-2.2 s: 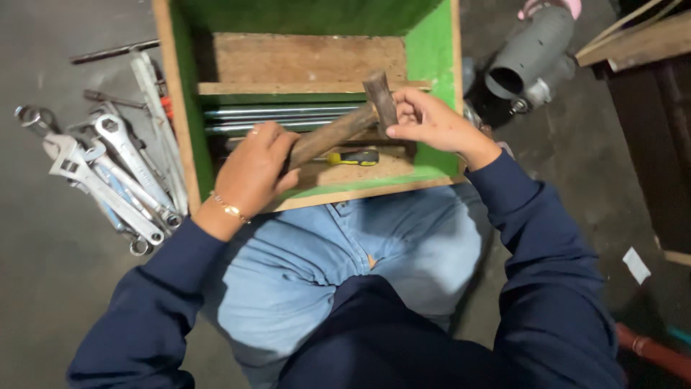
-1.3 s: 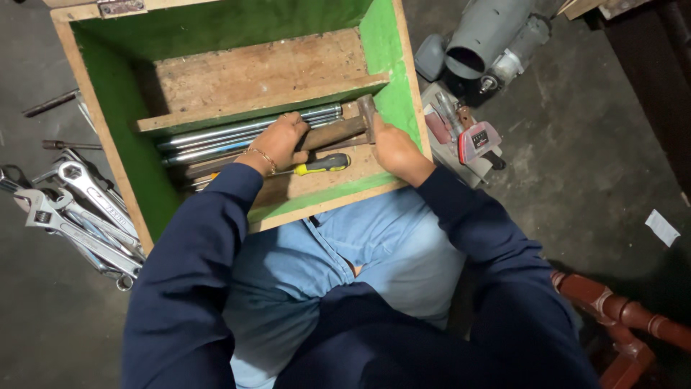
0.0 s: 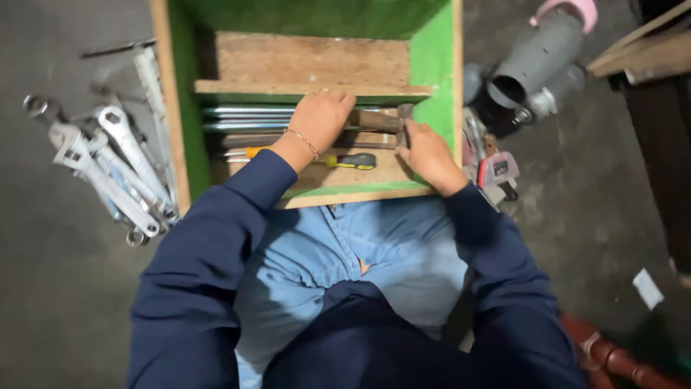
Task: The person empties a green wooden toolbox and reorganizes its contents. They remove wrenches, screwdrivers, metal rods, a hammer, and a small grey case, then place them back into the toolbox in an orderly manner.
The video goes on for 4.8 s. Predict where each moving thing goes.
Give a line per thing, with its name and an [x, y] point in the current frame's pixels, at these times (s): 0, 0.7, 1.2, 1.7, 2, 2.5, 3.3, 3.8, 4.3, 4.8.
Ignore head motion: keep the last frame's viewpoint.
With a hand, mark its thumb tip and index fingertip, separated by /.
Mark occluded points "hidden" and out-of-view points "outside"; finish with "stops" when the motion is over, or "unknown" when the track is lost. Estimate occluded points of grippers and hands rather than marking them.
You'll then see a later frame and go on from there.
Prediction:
long flat silver bar: [158, 113] [158, 113] [158, 113] [155, 96] [153, 91] [129, 98] [292, 138] [302, 153] stops
long flat silver bar: [172, 112] [172, 112] [168, 103] [164, 94] [161, 88] [115, 74] [156, 103] [165, 121] [192, 99] [176, 112]
left hand: [345, 111]/[347, 106] [142, 144]/[131, 134] [174, 130]/[153, 122] [177, 124]/[167, 119] [168, 118]/[158, 117] [77, 82]/[55, 84] [175, 125]/[166, 119] [140, 114]/[136, 112] [188, 127]/[175, 123] [170, 124]/[164, 123]
right hand: [399, 150]/[407, 123] [165, 114]/[146, 93] [125, 99]/[119, 86] [112, 89]/[112, 78] [106, 71]/[103, 58] [98, 104]/[75, 75] [316, 150]/[309, 133] [311, 157]/[307, 144] [307, 154]/[304, 138] [283, 131]/[281, 115]

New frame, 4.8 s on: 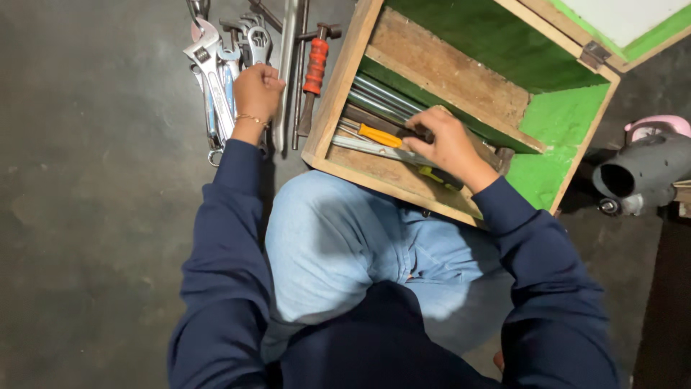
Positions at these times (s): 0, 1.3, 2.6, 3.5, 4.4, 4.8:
long flat silver bar: [285, 70] [421, 146] [387, 154] stops
wide silver ring wrench: [260, 57] [260, 57] [260, 57] [265, 73] [401, 103] [417, 144]
left hand: [281, 82]/[276, 79] [291, 102]/[286, 98] [259, 95]/[255, 80] [266, 74]/[255, 73] [366, 121]/[362, 110] [302, 120]/[299, 115]
right hand: [407, 141]/[412, 125] [442, 166]/[444, 148] [409, 165]/[410, 151] [387, 116]/[386, 101] [417, 138]/[420, 111] [429, 163]/[432, 143]

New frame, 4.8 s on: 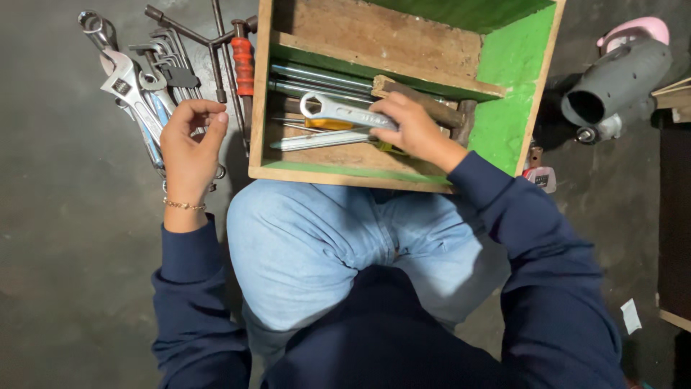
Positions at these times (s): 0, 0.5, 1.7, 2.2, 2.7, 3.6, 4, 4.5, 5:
wide silver ring wrench: [358, 116] [339, 118] [322, 118] stops
large open-end wrench: [165, 104] [165, 104] [164, 98] [166, 66] [338, 96] [328, 109] [318, 106] stops
silver adjustable wrench: [141, 110] [141, 110] [141, 110] [141, 110] [141, 110] [141, 110] [134, 116] [133, 113] [121, 113]
left hand: [222, 116]/[219, 112] [218, 117]/[214, 114] [174, 104]/[168, 107] [162, 59]/[149, 55] [306, 106]/[299, 101] [157, 139]/[149, 138] [175, 133]/[145, 128] [178, 133]/[146, 117] [160, 124]/[139, 119]
right hand: [375, 133]/[373, 112] [346, 132]/[344, 116] [332, 111]/[332, 92] [295, 79]/[281, 48] [359, 114]/[349, 89] [334, 119]/[329, 104] [329, 118]/[324, 100] [329, 118]/[326, 102] [330, 112]/[328, 96]

